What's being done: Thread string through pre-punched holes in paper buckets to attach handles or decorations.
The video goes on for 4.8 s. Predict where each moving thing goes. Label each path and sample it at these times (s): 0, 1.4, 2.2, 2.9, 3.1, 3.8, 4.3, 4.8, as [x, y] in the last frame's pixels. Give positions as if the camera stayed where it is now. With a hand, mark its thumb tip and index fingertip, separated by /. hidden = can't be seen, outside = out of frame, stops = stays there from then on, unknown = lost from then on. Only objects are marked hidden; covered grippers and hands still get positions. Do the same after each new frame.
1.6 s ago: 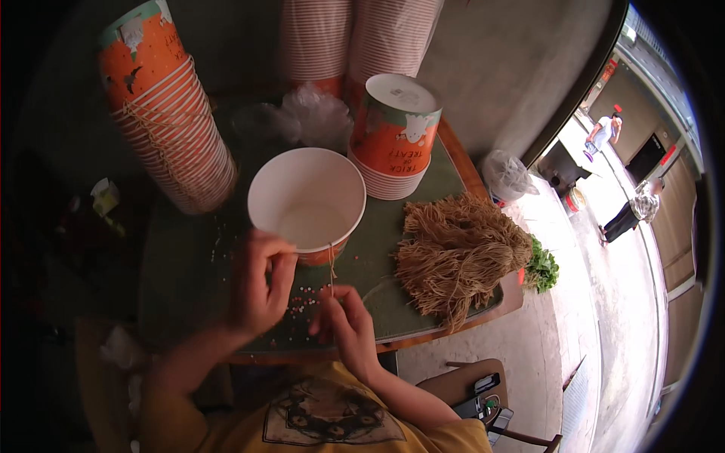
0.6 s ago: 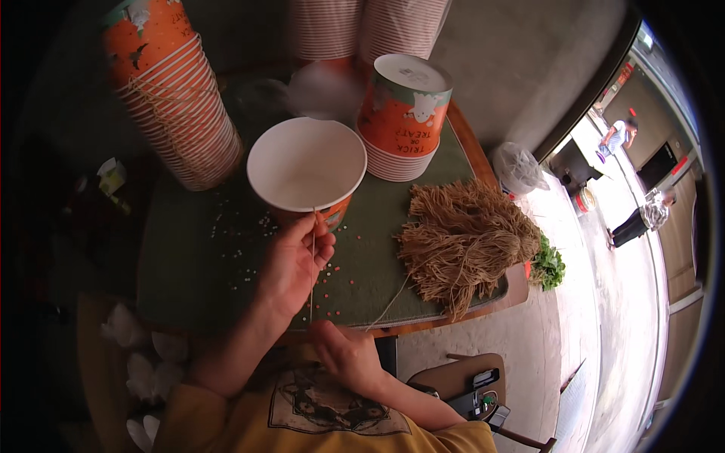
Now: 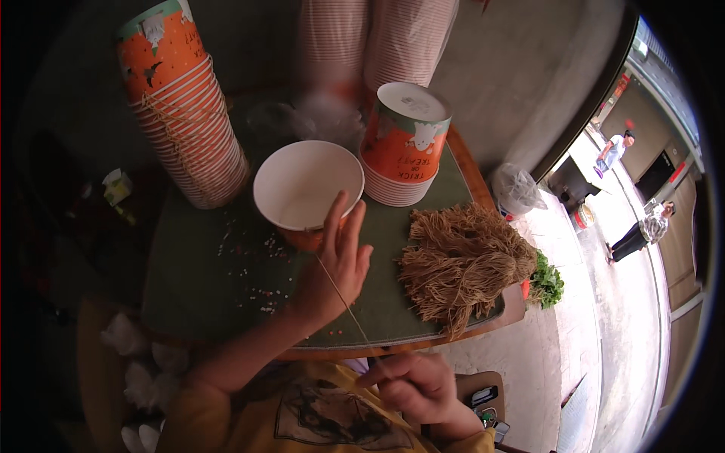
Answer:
orange Halloween paper bucket: [308, 195] [293, 242] [294, 236] [314, 192] [316, 193] [317, 193] stops
piece of tan twine: [343, 300] [360, 237] [358, 231] [364, 199] [368, 197] [372, 195] [373, 199] [369, 218]
left hand: [368, 252]/[362, 212] [347, 339]/[349, 326] [296, 287]/[302, 270] [328, 230]/[330, 224] [332, 236]/[333, 231] [336, 243]/[338, 227] [338, 247]/[349, 228] [341, 256]/[347, 249]
right hand: [382, 385]/[367, 375] [391, 278]/[389, 271] [340, 313]/[343, 309] [344, 266]/[348, 257] [346, 267]/[350, 258] [351, 251]/[360, 247] [349, 254]/[360, 249] [351, 265]/[358, 265]

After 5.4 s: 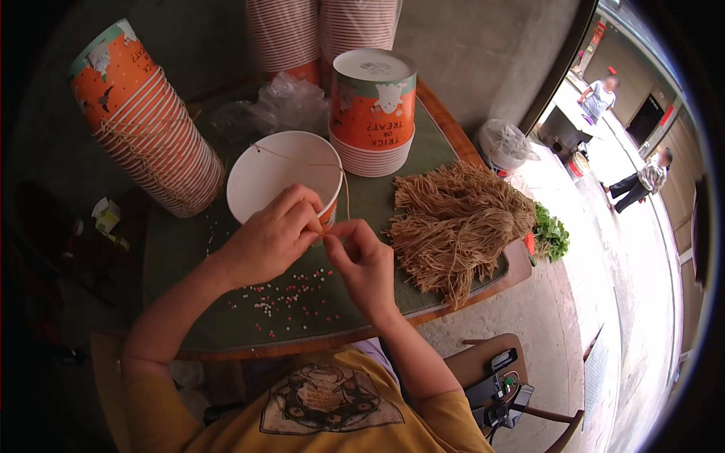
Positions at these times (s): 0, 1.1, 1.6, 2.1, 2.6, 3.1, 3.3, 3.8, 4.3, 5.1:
piece of tan twine: [344, 181] [342, 167] [339, 165] [338, 164] [336, 193] [335, 174] [338, 172] [336, 199] [331, 201] [326, 204]
left hand: [315, 238]/[310, 231] [303, 225]/[316, 204] [311, 206]/[307, 209] [314, 194]/[314, 187] [324, 205]/[328, 199] [332, 201]/[334, 208] [332, 197]/[332, 207] [327, 198]/[332, 203] [317, 204]/[324, 200] [320, 210]/[332, 190]
right hand: [329, 240]/[333, 237] [319, 221]/[330, 216] [319, 223]/[327, 220] [327, 204]/[331, 201] [348, 198]/[347, 191] [348, 181]/[347, 174] [350, 203]/[352, 190] [330, 222]/[330, 211] [335, 223]/[328, 206] [333, 211]/[341, 205]

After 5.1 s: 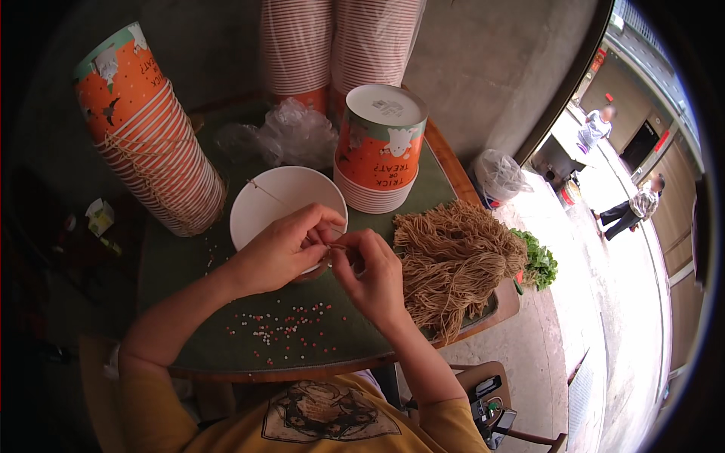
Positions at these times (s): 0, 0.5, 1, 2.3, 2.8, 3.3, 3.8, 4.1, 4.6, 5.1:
piece of tan twine: [331, 245] [331, 247] [332, 247] [333, 240] [333, 251] [330, 252] [325, 260] [325, 272] [316, 267] [309, 244]
left hand: [324, 250]/[338, 231] [321, 250]/[323, 243] [322, 251]/[318, 244] [329, 249]/[328, 236] [325, 252]/[335, 232] [320, 250]/[334, 231] [320, 256]/[329, 245] [283, 281]/[278, 274] [305, 272]/[314, 271] [284, 244]/[290, 250]
right hand: [337, 251]/[345, 246] [331, 254]/[341, 248] [337, 259]/[340, 255] [340, 257]/[345, 248] [342, 256]/[341, 255] [334, 270]/[335, 268] [322, 279]/[325, 280] [325, 302]/[326, 295] [318, 310]/[310, 303] [308, 311]/[295, 302]

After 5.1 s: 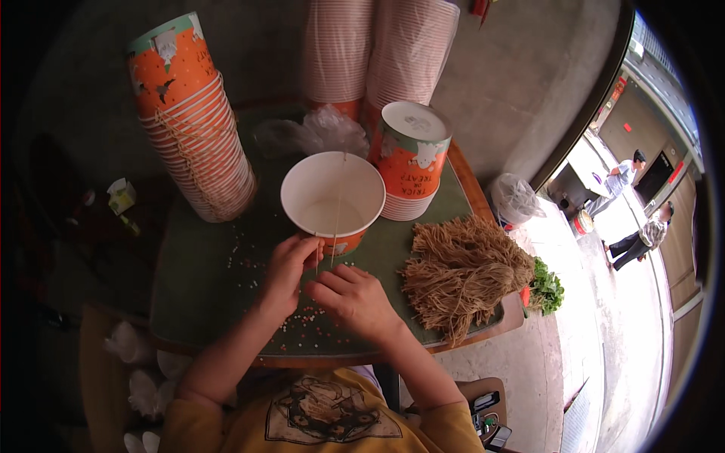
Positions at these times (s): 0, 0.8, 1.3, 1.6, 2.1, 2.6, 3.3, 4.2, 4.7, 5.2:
orange Halloween paper bucket: [332, 202] [240, 134] outside [164, 28] [170, 60] stops
orange Halloween paper bucket: [410, 151] [410, 151] [410, 151] [410, 151] [410, 151] [399, 148] [412, 137] [411, 224] [349, 207] [317, 208]
piece of tan twine: [334, 241] [243, 127] [183, 43] [188, 64] [180, 108] hidden hidden hidden hidden hidden
left hand: [312, 238]/[317, 244] [213, 183]/[168, 102] [140, 8]/outside [147, 23]/[126, 18] [153, 55]/[137, 52] [273, 179]/[253, 137] [407, 202]/[371, 158] [353, 229]/[365, 211] [325, 228]/[331, 213] [324, 241]/[330, 228]
right hand: [328, 301]/[318, 291] [329, 85]/[332, 101] [211, 5]/outside [202, 27]/[210, 22] [209, 68]/[213, 55] [407, 137]/[417, 128] [417, 112]/[421, 107] [459, 263]/[457, 264] [377, 260]/[395, 243] [338, 238]/[361, 228]

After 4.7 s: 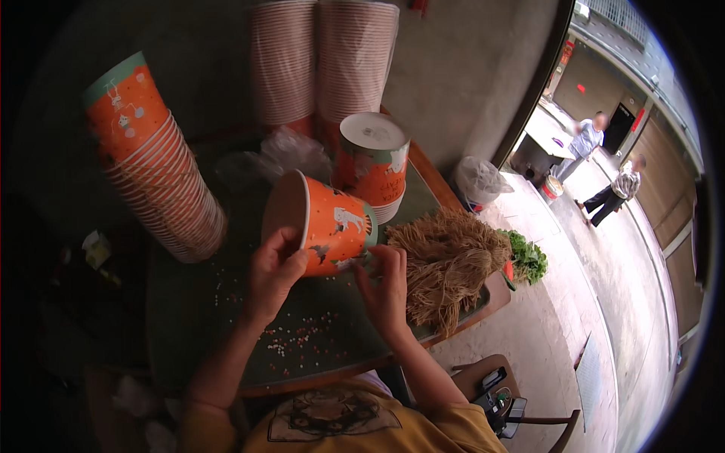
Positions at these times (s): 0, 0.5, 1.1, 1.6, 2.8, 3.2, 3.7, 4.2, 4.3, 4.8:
orange Halloween paper bucket: [321, 225] [291, 232] [313, 235] [317, 236] [317, 243] [317, 243] [305, 234] [303, 227] [304, 227] [312, 229]
piece of tan twine: hidden hidden [447, 286] [413, 314] [329, 322] [357, 296] [337, 266] [332, 261] [331, 262] [344, 270]
left hand: [302, 250]/[305, 234] [303, 262]/[307, 249] [332, 276]/[336, 263] [340, 273]/[348, 257] [323, 332]/[318, 326] [335, 302]/[330, 287] [316, 269]/[328, 246] [312, 265]/[326, 245] [314, 267]/[328, 246] [331, 273]/[348, 253]
right hand: [357, 270]/[372, 250] [316, 256]/[336, 242] [449, 275]/[450, 271] [419, 317]/[420, 315] [330, 333]/[333, 320] [367, 300]/[369, 302] [344, 272]/[352, 268] [338, 265]/[345, 260] [338, 266]/[346, 261] [350, 272]/[350, 274]

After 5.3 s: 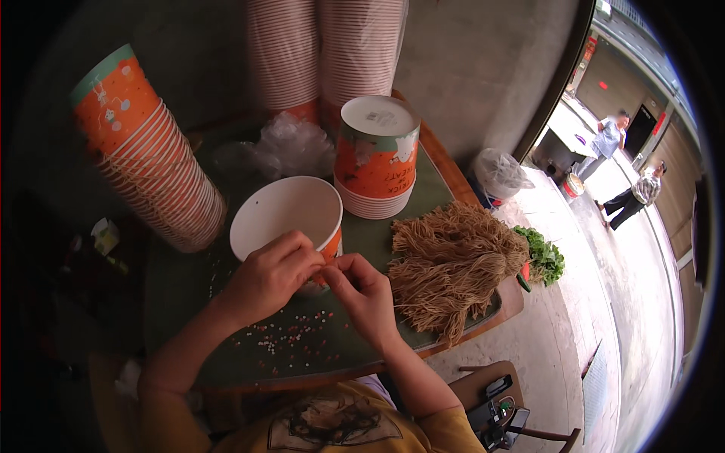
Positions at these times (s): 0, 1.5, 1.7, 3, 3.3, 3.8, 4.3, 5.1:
orange Halloween paper bucket: [287, 228] [289, 230] [292, 231] [292, 235] [298, 235] [297, 238] [302, 243] [302, 243]
piece of tan twine: [324, 265] [335, 258] [329, 251] [350, 235] [359, 256] [358, 259] [339, 273] [357, 276]
left hand: [314, 271]/[317, 263] [327, 255]/[324, 258] [325, 245]/[321, 244] [344, 258]/[352, 266] [353, 262]/[357, 272] [351, 262]/[355, 269] [342, 261]/[357, 262] [347, 275]/[354, 262]
right hand: [328, 269]/[328, 272] [340, 265]/[342, 262] [355, 258]/[360, 250] [358, 202]/[345, 209] [368, 248]/[364, 243] [366, 267]/[371, 263] [349, 282]/[348, 272] [362, 285]/[367, 278]

